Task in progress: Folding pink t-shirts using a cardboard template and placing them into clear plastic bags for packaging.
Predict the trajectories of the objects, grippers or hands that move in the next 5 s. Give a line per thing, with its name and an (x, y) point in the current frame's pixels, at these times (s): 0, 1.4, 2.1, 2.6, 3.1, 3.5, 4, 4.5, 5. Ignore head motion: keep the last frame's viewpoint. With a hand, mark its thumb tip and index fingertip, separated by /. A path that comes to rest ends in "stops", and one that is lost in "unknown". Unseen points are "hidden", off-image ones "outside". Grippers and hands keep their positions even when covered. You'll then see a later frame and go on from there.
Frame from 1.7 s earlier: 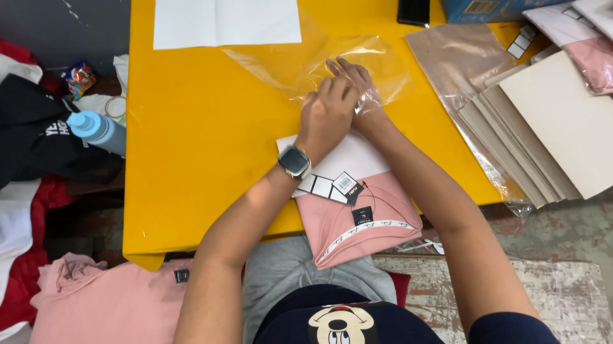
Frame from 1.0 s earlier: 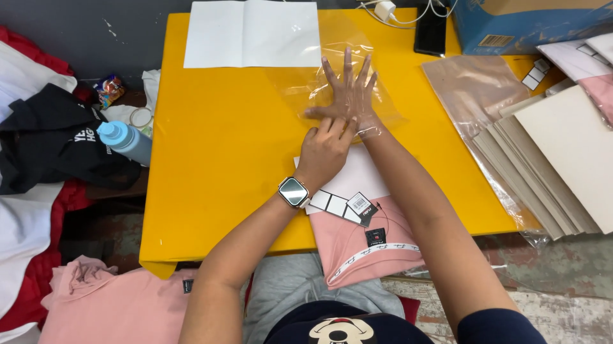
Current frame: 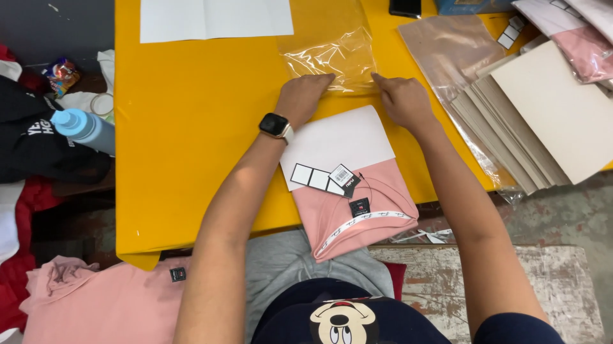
folded pink and white t-shirt: (347, 180) (337, 189) (340, 188) (339, 188) (337, 189) (315, 147) stops
clear plastic bag: (326, 46) (301, 110) (303, 118) (303, 121) (307, 131) (300, 127) (305, 139) stops
left hand: (318, 88)/(332, 79) (289, 198)/(293, 195) (282, 180)/(288, 178) (290, 188)/(295, 184) (312, 215)/(310, 217) (307, 205)/(310, 204) (325, 238)/(327, 237) (372, 235)/(380, 222) (364, 229)/(375, 218)
right hand: (387, 90)/(376, 80) (375, 211)/(380, 150) (337, 214)/(329, 205) (332, 201)/(327, 183) (380, 246)/(351, 196) (356, 202)/(361, 155) (393, 179)/(404, 183) (372, 208)/(356, 214) (367, 207)/(350, 208)

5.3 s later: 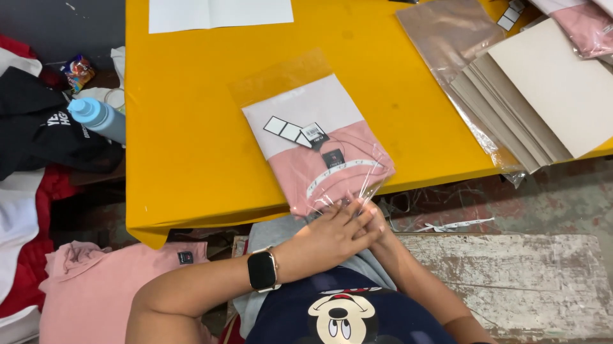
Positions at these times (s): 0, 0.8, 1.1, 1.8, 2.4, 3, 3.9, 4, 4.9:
folded pink and white t-shirt: (318, 143) (295, 126) (296, 127) (300, 108) (300, 107) (297, 106) (298, 108) (299, 105) (328, 173)
clear plastic bag: (314, 136) (302, 137) (302, 136) (305, 121) (305, 119) (302, 117) (302, 119) (304, 117) (324, 155)
left hand: (360, 240)/(380, 231) (234, 161)/(241, 142) (303, 194)/(290, 160) (365, 195)/(365, 164) (380, 175)/(350, 139) (378, 154)/(364, 140) (313, 186)/(294, 144) (312, 189)/(294, 151) (263, 141)/(260, 146)
right hand: (360, 198)/(341, 184) (324, 215)/(313, 205) (341, 192)/(335, 170) (368, 190)/(367, 195) (335, 108)/(326, 109) (329, 116)/(319, 110) (358, 157)/(352, 120) (351, 174)/(342, 140) (395, 112)/(397, 114)

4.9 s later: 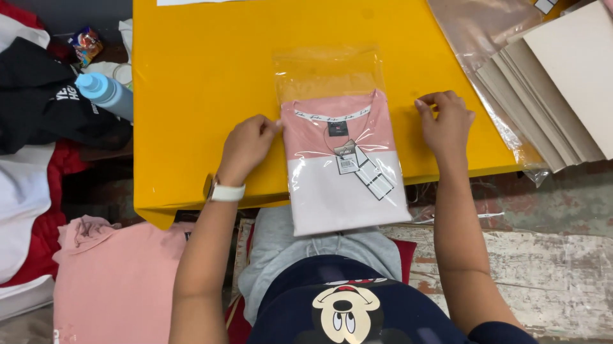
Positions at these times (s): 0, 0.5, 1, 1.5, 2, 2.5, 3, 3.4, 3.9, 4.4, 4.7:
folded pink and white t-shirt: (342, 162) (345, 161) outside (330, 66) (330, 66) (330, 66) (330, 66) (330, 66) (330, 57) (335, 92) (339, 105)
clear plastic bag: (339, 143) (342, 143) outside (335, 94) (335, 94) (335, 94) (335, 94) (335, 94) (337, 88) (339, 106) (341, 112)
thin adhesive backing strip: hidden hidden hidden (349, 170) (349, 170) (349, 170) (347, 168) (510, 202) hidden hidden hidden
left hand: (276, 125)/(272, 131) (292, 106)/(285, 113) (280, 8)/(277, 25) (279, 121)/(276, 101) (312, 103)/(311, 69) (325, 130)/(318, 90) (325, 131)/(317, 90) (326, 131)/(320, 88) (317, 142)/(319, 106) (290, 206)/(310, 173) (302, 165)/(309, 163)
right hand: (417, 100)/(420, 103) (377, 81)/(377, 92) outside/(464, 2) (392, 115)/(394, 101) (315, 157)/(311, 150) (312, 197)/(307, 198) (297, 174)/(297, 177) (548, 230)/(559, 234) (404, 121)/(394, 102) (403, 177)/(387, 163) (420, 128)/(403, 136)

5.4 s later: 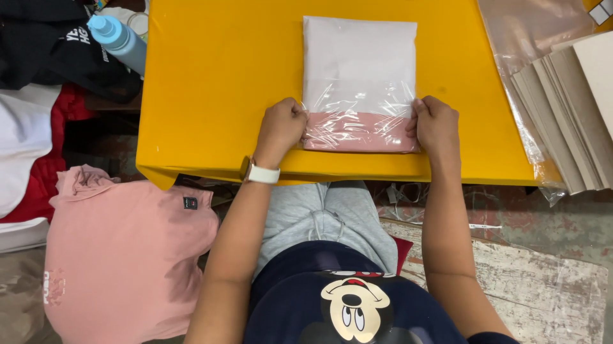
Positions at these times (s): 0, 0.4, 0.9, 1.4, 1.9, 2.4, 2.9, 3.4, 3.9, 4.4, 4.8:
folded pink and white t-shirt: (359, 86) (363, 86) (353, 98) (353, 98) (353, 98) (353, 98) (353, 98) (348, 96) stops
clear plastic bag: (359, 88) (363, 87) (353, 99) (353, 99) (353, 99) (353, 99) (353, 99) (348, 97) stops
left hand: (305, 116)/(305, 120) (322, 81)/(312, 59) (346, 118)/(341, 81) (359, 126)/(359, 65) (359, 123)/(358, 65) (354, 69)/(346, 40) (301, 71)/(307, 75) (334, 147)/(340, 112) (338, 147)/(339, 112) (336, 152)/(326, 105) (336, 152)/(326, 105)
right hand: (419, 102)/(410, 119) (414, 104)/(408, 120) (373, 172)/(372, 173) (359, 83)/(356, 49) (367, 72)/(369, 47) (354, 69)/(352, 43) (462, 116)/(441, 102) (403, 117)/(408, 133) (453, 110)/(436, 132) (415, 146)/(413, 153) (410, 155)/(410, 156)

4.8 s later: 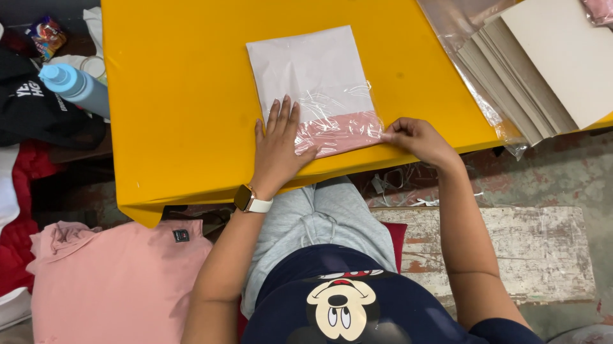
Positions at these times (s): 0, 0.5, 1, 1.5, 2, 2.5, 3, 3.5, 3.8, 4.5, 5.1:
folded pink and white t-shirt: (313, 92) (312, 92) (314, 97) (316, 95) (316, 96) (314, 95) (335, 13) (303, 81) (304, 87) hidden hidden
clear plastic bag: (313, 93) (312, 93) (314, 98) (316, 96) (316, 97) (314, 96) (336, 13) (303, 81) (304, 86) hidden hidden
left hand: (317, 148)/(298, 106) (316, 148)/(297, 105) (287, 131)/(281, 105) (316, 140)/(291, 103) (312, 78)/(291, 44) (281, 62)/(279, 45) (245, 26)/(234, 7) (308, 107)/(290, 75) (295, 150)/(295, 152) outside outside
right hand: (385, 137)/(386, 139) (381, 140)/(384, 136) (394, 125)/(397, 143) (344, 131)/(349, 95) (336, 82)/(334, 52) (341, 52)/(341, 30) (420, 9)/outside (317, 105)/(311, 74) (332, 148)/(327, 105) (380, 166)/(359, 154) (271, 177)/(265, 178)

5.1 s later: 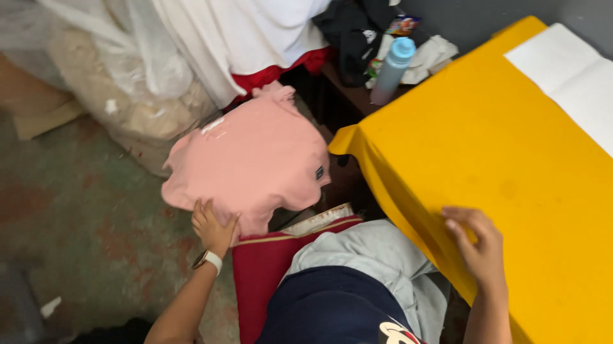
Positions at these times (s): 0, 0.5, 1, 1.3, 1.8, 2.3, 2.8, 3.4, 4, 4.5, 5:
pink t-shirt with white logo: (251, 158) (242, 170) (246, 175) (242, 174) (245, 166) (260, 152) (236, 160) (170, 43) (163, 71) (154, 87) (152, 56)
left hand: (240, 213)/(210, 198) (191, 203)/(189, 198) (160, 211)/(161, 209) (235, 245)/(236, 239) (236, 209)/(197, 192) (231, 141)/(227, 143) (178, 161)/(181, 148) (21, 39)/(17, 45) (190, 100)/(187, 106) (159, 86)/(169, 90) (238, 114)/(223, 96)
right hand: (449, 221)/(443, 217) (445, 208)/(441, 200) (445, 211)/(441, 204) (428, 206)/(431, 194) (256, 201)/(255, 180) (330, 192)/(327, 190) (321, 196)/(317, 185) outside (370, 135)/(371, 125) (366, 143)/(372, 124) (335, 146)/(345, 116)

